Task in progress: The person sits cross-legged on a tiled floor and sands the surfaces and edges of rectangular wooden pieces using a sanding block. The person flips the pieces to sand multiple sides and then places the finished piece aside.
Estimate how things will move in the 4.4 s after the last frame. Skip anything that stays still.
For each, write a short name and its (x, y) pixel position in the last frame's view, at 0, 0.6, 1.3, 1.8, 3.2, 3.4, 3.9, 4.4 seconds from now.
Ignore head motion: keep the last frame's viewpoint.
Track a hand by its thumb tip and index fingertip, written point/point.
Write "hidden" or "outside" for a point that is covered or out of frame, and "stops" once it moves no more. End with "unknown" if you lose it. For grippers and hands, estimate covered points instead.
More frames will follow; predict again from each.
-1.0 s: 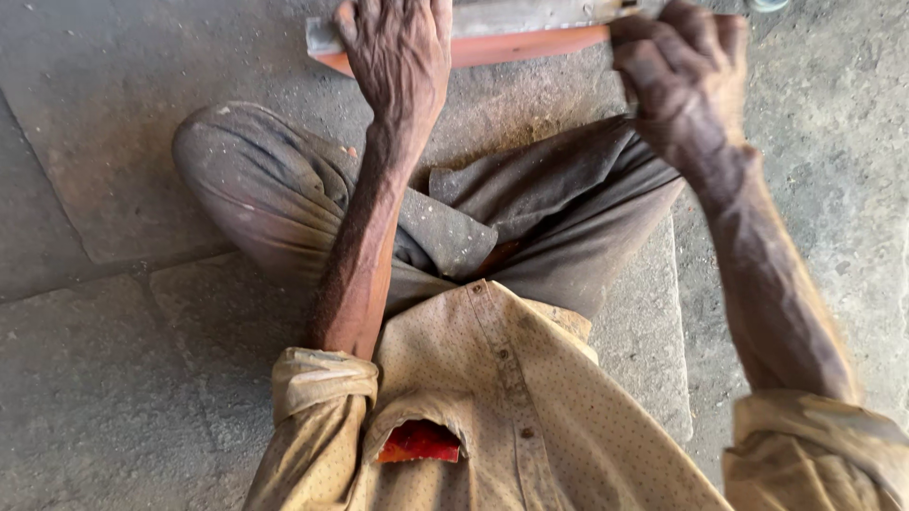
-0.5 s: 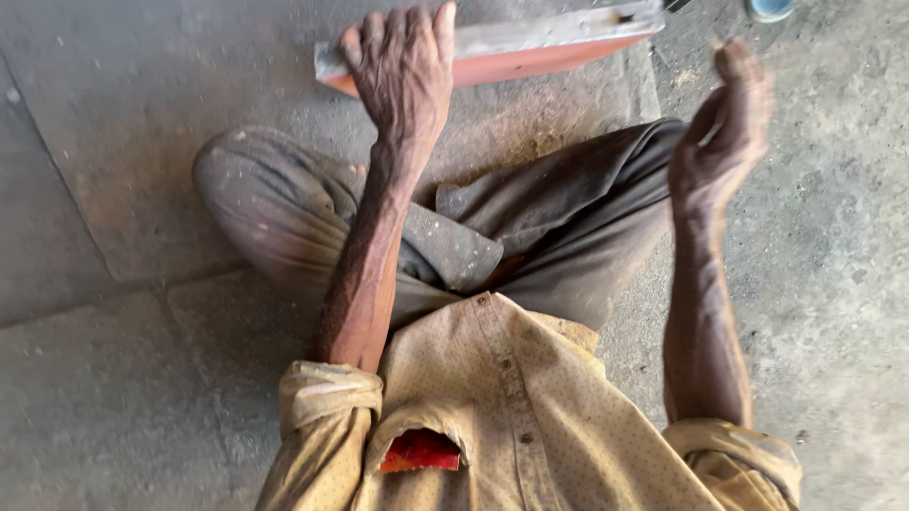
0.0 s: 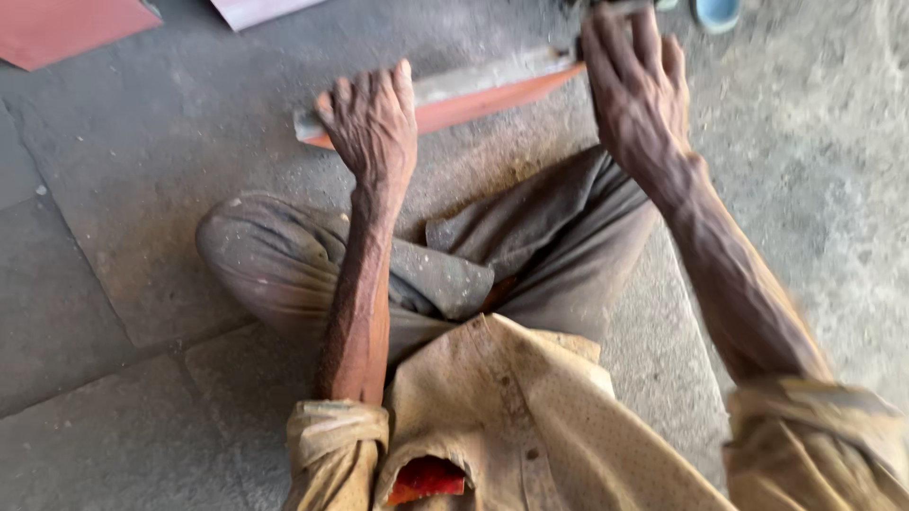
salmon-red rectangular panel with grey edge: (462, 94) (468, 96) (448, 97) (453, 93) (443, 90) (446, 82) (431, 103) (466, 103)
grey sandpaper piece: (614, 11) (612, 64) (480, 84) (496, 84) (523, 87) (554, 113) (472, 90) (320, 147)
left hand: (407, 67)/(395, 85) (408, 64)/(397, 80) (405, 70)/(394, 81) (402, 71)/(392, 81) (394, 70)/(386, 71) (397, 66)/(385, 72) (325, 95)/(287, 77) (288, 108)/(337, 103)
right hand: (615, 82)/(598, 39) (607, 101)/(587, 67) (495, 123)/(481, 75) (497, 124)/(486, 76) (551, 110)/(535, 66) (560, 124)/(534, 93) (480, 99)/(447, 67) (388, 154)/(321, 141)

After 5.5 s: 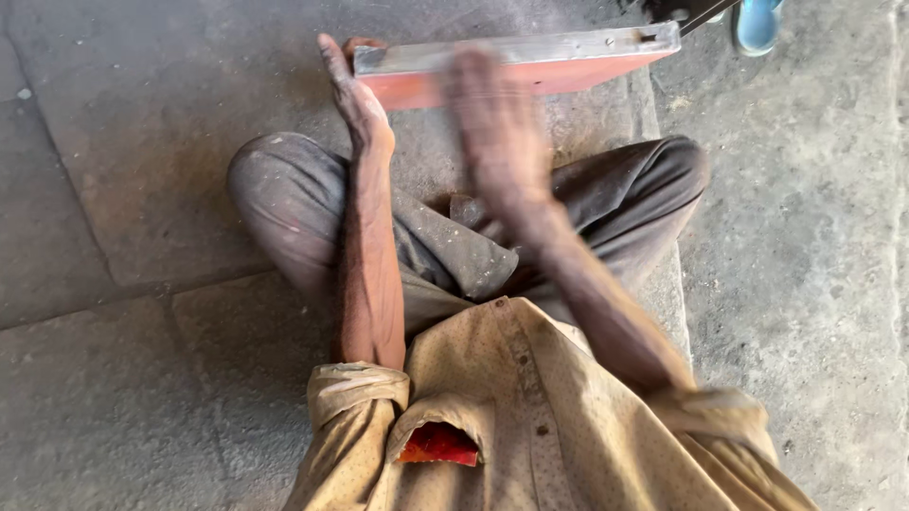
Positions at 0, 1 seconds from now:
salmon-red rectangular panel with grey edge: (525, 65) (532, 42)
grey sandpaper piece: (466, 82) (725, 63)
left hand: (324, 51)/(378, 59) outside/(447, 2)
right hand: (501, 133)/(450, 76) (708, 96)/(758, 43)

